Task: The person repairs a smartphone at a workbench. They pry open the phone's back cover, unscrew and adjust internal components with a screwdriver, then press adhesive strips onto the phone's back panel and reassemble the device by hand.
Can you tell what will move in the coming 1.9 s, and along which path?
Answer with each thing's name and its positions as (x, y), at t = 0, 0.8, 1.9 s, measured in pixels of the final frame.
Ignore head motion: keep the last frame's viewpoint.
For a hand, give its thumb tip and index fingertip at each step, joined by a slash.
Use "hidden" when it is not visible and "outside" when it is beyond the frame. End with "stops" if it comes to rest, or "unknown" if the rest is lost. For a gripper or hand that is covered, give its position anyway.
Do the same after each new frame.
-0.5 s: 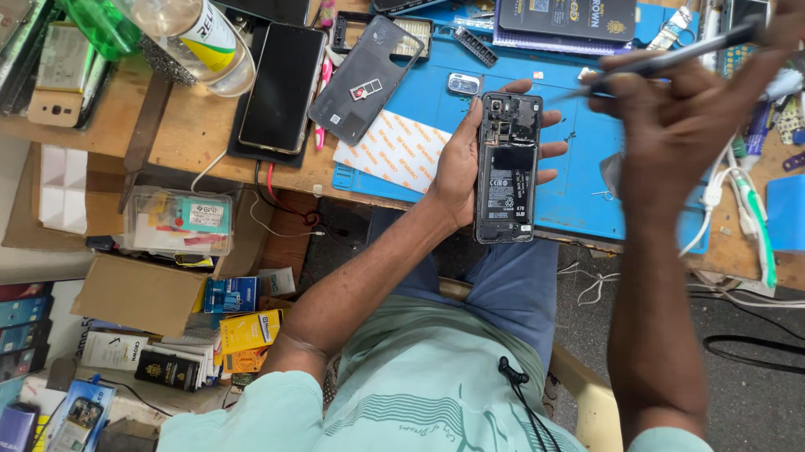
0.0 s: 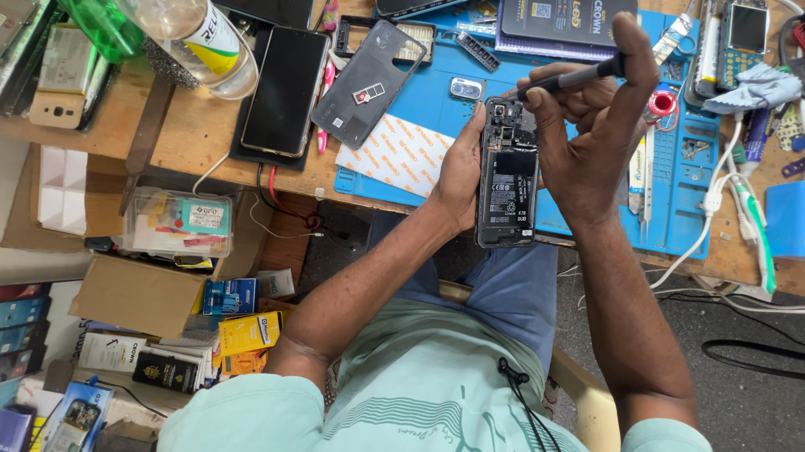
left hand: (477, 106)/(532, 117) (478, 106)/(528, 101) (482, 110)/(533, 125)
right hand: (529, 89)/(621, 38) (534, 88)/(629, 43) (527, 94)/(578, 31)

